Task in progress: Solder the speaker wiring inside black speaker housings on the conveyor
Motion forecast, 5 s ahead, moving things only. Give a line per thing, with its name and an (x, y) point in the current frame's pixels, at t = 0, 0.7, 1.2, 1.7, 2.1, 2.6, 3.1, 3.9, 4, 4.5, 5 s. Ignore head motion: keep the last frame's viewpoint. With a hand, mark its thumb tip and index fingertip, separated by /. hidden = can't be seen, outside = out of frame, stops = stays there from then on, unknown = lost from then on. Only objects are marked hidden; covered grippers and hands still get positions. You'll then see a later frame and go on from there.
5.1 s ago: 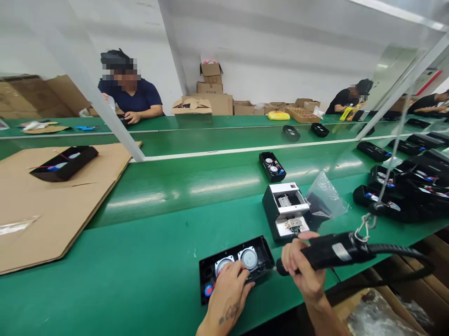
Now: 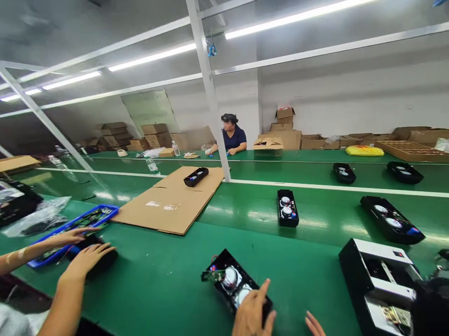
black speaker housing: (237, 287) outside (313, 330) outside outside (313, 332) (308, 308) (309, 308) (309, 308) (311, 310) (313, 309)
left hand: (268, 310)/(269, 281) outside outside/(299, 333) outside outside outside (299, 328)/(285, 305) (303, 328)/(285, 304) (303, 328)/(286, 303) (301, 328)/(285, 304) (304, 329)/(289, 311)

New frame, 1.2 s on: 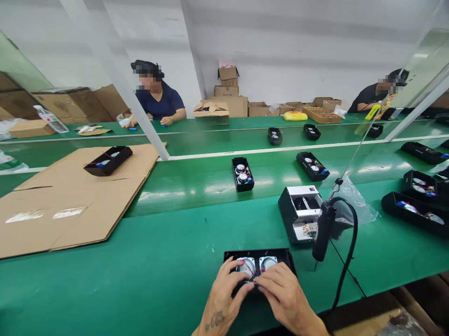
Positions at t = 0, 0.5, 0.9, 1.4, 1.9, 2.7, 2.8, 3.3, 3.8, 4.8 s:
black speaker housing: (259, 271) (260, 273) (260, 273) (260, 269) (256, 255) (256, 255) (256, 255) (258, 256) stops
left hand: (248, 283)/(249, 278) (237, 292)/(246, 284) (238, 293)/(250, 286) (248, 293)/(250, 283) (249, 274)/(238, 262) (251, 273)/(237, 262) (251, 273)/(238, 261) (251, 273)/(237, 262) (253, 273)/(241, 265) (253, 277)/(241, 270)
right hand: (263, 285)/(255, 283) (261, 284)/(258, 294) (264, 290)/(258, 293) (257, 294)/(252, 289) (253, 269)/(246, 254) (250, 273)/(243, 252) (250, 274)/(244, 250) (251, 269)/(245, 253) (252, 268)/(245, 258) (251, 274)/(244, 260)

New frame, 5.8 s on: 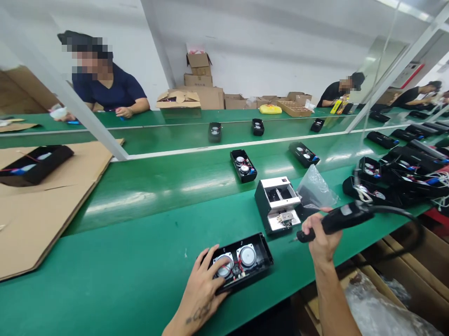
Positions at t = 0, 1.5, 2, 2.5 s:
black electric screwdriver: (337, 220) (296, 258) (286, 281) (317, 243)
right hand: (308, 215)/(316, 212) (266, 259)/(273, 252) (251, 274)/(260, 272) (289, 232)/(298, 230)

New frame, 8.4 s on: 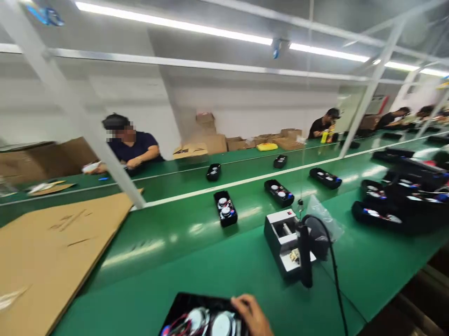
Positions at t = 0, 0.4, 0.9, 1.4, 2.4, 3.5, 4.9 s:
black electric screwdriver: (304, 254) (304, 254) (304, 254) (304, 254) (304, 254) (304, 254) (320, 258)
black speaker housing: (205, 319) (257, 324) (253, 317) (255, 321) (260, 325) (252, 299) (259, 322)
right hand: (239, 335)/(230, 304) outside/(274, 291) (276, 328)/(272, 321) (268, 334)/outside outside (249, 319)/(240, 304) (302, 258)/(308, 251)

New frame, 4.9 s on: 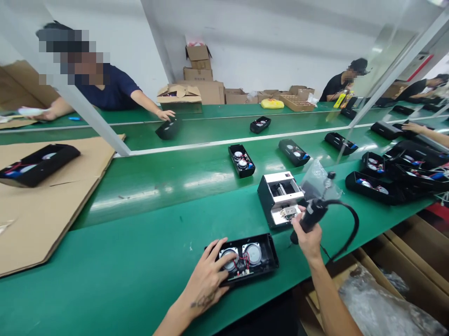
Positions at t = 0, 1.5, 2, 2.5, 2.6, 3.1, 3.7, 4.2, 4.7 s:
black electric screwdriver: (309, 218) (268, 254) (256, 270) (264, 268) (306, 246) (311, 197) (311, 243) (299, 240) (303, 246)
left hand: (234, 287)/(226, 279) (244, 276)/(245, 265) (241, 272)/(246, 261) (241, 274)/(242, 266) (238, 280)/(235, 275) (249, 274)/(249, 266) (249, 270)/(250, 268) stops
right hand: (291, 217)/(297, 211) (236, 265)/(242, 251) (222, 278)/(229, 272) (233, 275)/(239, 261) (270, 242)/(275, 230) (289, 197)/(297, 198) (284, 243)/(288, 233) (271, 242)/(277, 234) (274, 244)/(279, 238)

